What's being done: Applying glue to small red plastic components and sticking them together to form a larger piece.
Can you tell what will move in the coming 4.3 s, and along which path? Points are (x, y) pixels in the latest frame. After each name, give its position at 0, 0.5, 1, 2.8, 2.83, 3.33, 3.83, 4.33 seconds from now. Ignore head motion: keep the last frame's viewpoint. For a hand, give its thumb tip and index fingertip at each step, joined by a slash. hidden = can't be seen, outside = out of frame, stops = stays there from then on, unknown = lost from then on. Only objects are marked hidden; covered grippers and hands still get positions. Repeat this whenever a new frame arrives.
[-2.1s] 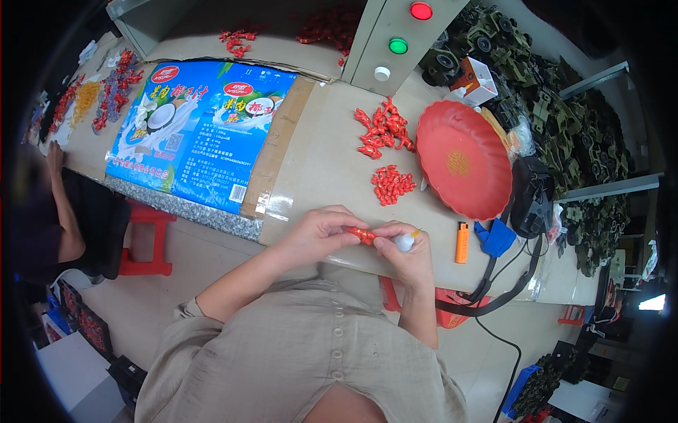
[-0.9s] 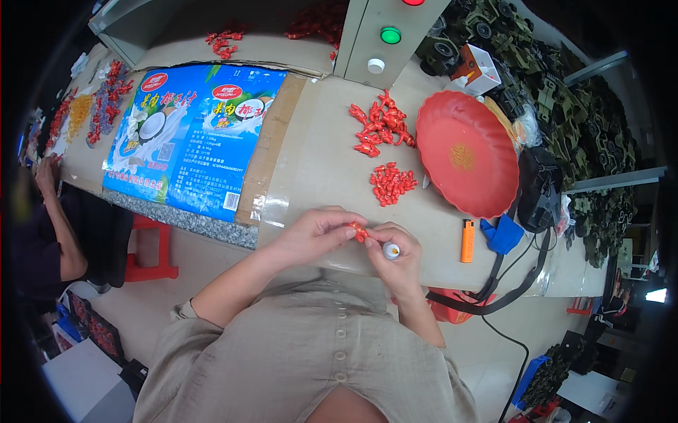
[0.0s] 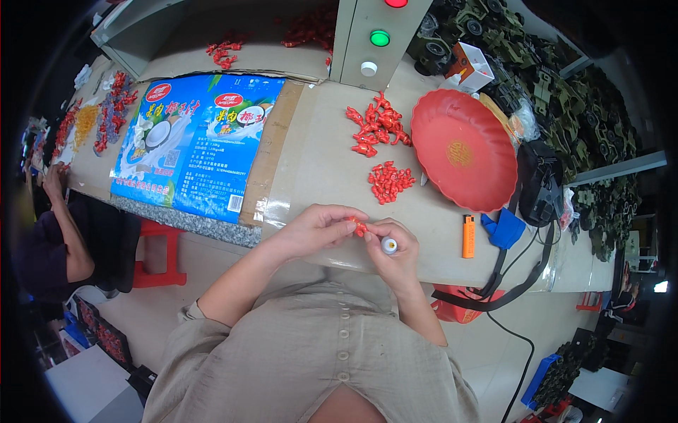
white glue bottle with yellow nozzle: (388, 248) (384, 246) (378, 247) (376, 249) stops

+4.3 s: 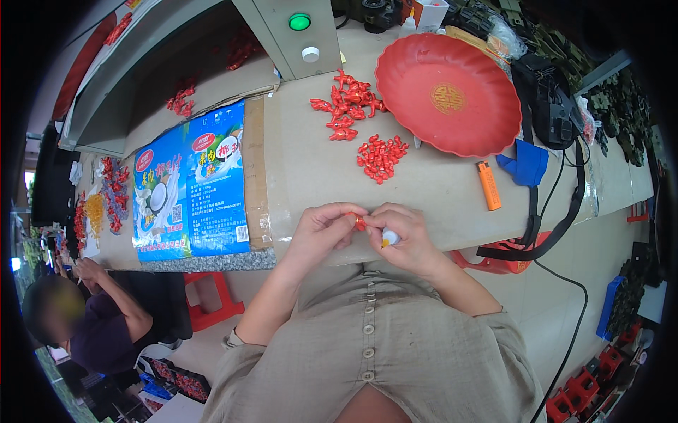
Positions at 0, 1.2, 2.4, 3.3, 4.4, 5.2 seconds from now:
white glue bottle with yellow nozzle: (389, 237) (390, 242) (392, 230) (393, 229) (403, 230) (406, 228)
left hand: (353, 220)/(366, 215) (355, 223)/(368, 218) (359, 222)/(370, 212) (361, 223)/(373, 210) (363, 201)/(371, 209) (353, 116)/(337, 98)
right hand: (375, 239)/(371, 224) (376, 241)/(372, 226) (376, 234)/(372, 220) (376, 232)/(373, 220) (376, 227)/(382, 223) (381, 224)/(384, 223)

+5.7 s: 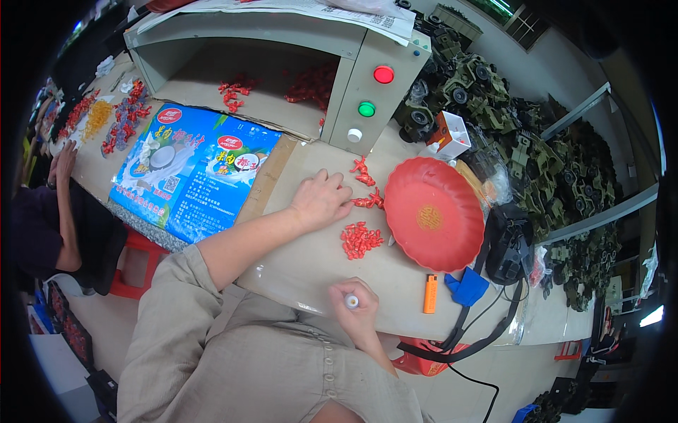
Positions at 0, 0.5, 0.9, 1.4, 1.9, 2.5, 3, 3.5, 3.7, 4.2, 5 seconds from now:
white glue bottle with yellow nozzle: (352, 300) (356, 300) (355, 302) (359, 300) (362, 299) (374, 300) (372, 300) (379, 311) (380, 312) (372, 304) (367, 286)
large handful of red plastic figures: (334, 198) (421, 204) (409, 209) stops
small handful of red plastic figures: (367, 186) (367, 186) (367, 186) (348, 187) (425, 196) (417, 196) stops
heap of red plastic body pieces: (314, 86) (314, 86) (314, 86) (314, 86) (314, 86) (314, 86) (314, 86) (326, 92) (323, 94) (313, 113) (306, 105)
left hand: (344, 206)/(345, 198) (434, 215)/(430, 207) (382, 186)/(385, 169) (361, 199)/(361, 189) (438, 206)/(434, 196) (301, 102)/(293, 98) (308, 83)/(298, 78) (329, 64)/(327, 61) (337, 64)/(338, 58) (314, 71)/(312, 73) (309, 120)/(308, 115)

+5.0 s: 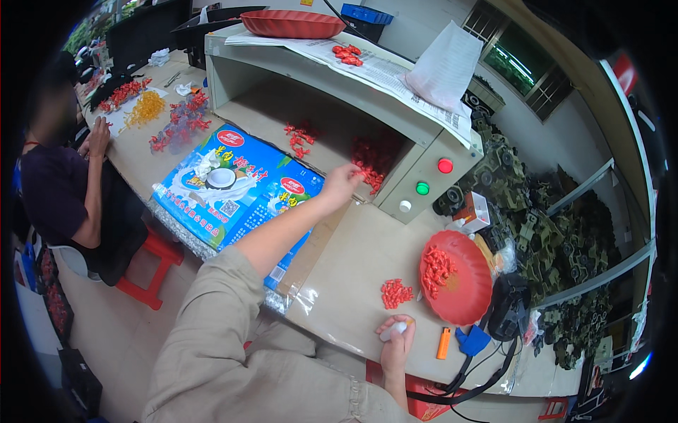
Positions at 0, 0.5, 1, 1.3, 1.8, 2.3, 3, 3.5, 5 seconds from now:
white glue bottle with yellow nozzle: (394, 331) (404, 314) (413, 312) (405, 316) (394, 327) stops
red plastic body piece: hidden (362, 282) (364, 295) (361, 300) (360, 300) (359, 300) (360, 300) (362, 299) hidden
left hand: (363, 181)/(361, 175) (359, 281)/(368, 270) (367, 307)/(372, 292) (365, 311)/(366, 294) stops
right hand: (393, 328)/(399, 318) (412, 318)/(409, 306) (425, 319)/(423, 310) (415, 319)/(412, 312) (391, 329)/(401, 323) stops

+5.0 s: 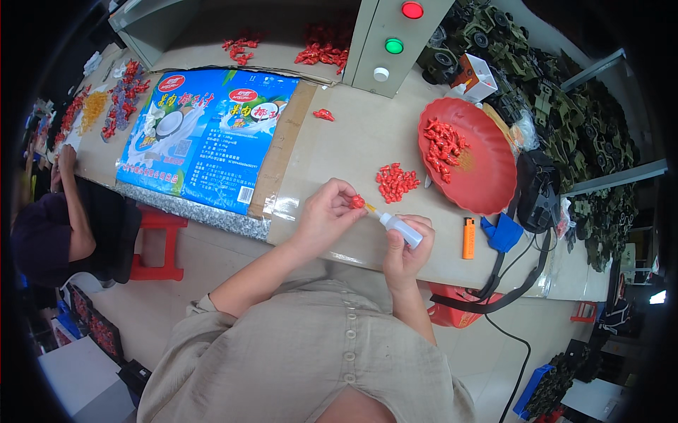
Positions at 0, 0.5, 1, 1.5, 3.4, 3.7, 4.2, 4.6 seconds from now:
white glue bottle with yellow nozzle: (400, 229) (401, 230) (400, 230) (416, 221) (411, 227) stops
right hand: (393, 233)/(409, 223) (394, 234)/(410, 224) (393, 234)/(407, 225) (433, 224)/(424, 217) (417, 229)/(420, 223) (412, 230)/(415, 223) (411, 229)/(415, 224) (418, 230)/(420, 224)

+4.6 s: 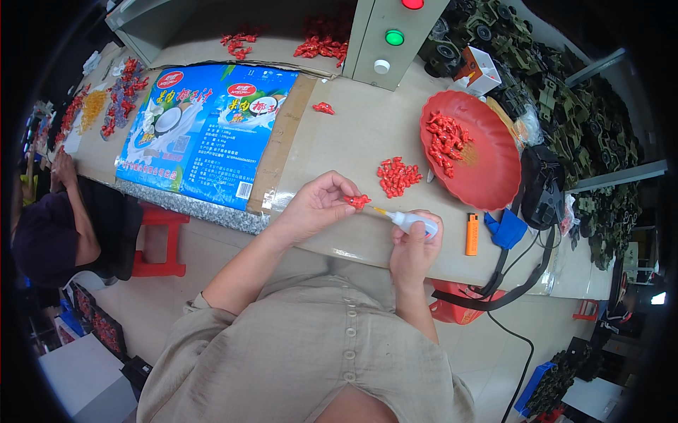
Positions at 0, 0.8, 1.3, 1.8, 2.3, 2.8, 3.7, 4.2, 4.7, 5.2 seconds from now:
white glue bottle with yellow nozzle: (412, 223) (440, 207) (411, 196) (416, 201) (425, 215) (408, 230) (402, 230) (403, 231) (396, 236) (393, 241)
red plastic body piece: (358, 201) (363, 213) (363, 214) (364, 215) (366, 218) (368, 221) stops
tiny red plastic part: hidden hidden hidden (399, 195) (400, 206) (384, 224) (374, 226) (375, 223) (370, 225) (369, 229)
left hand: (355, 212)/(351, 196) (354, 207)/(363, 207) unknown
right hand: (420, 225)/(422, 219) (426, 207)/(432, 200) (402, 197)/(409, 180) (407, 200)/(410, 192) (404, 211)/(403, 205) (391, 226)/(391, 217) (380, 228)/(380, 226) (383, 227)/(378, 220) (376, 232)/(375, 223) (373, 236)/(374, 227)

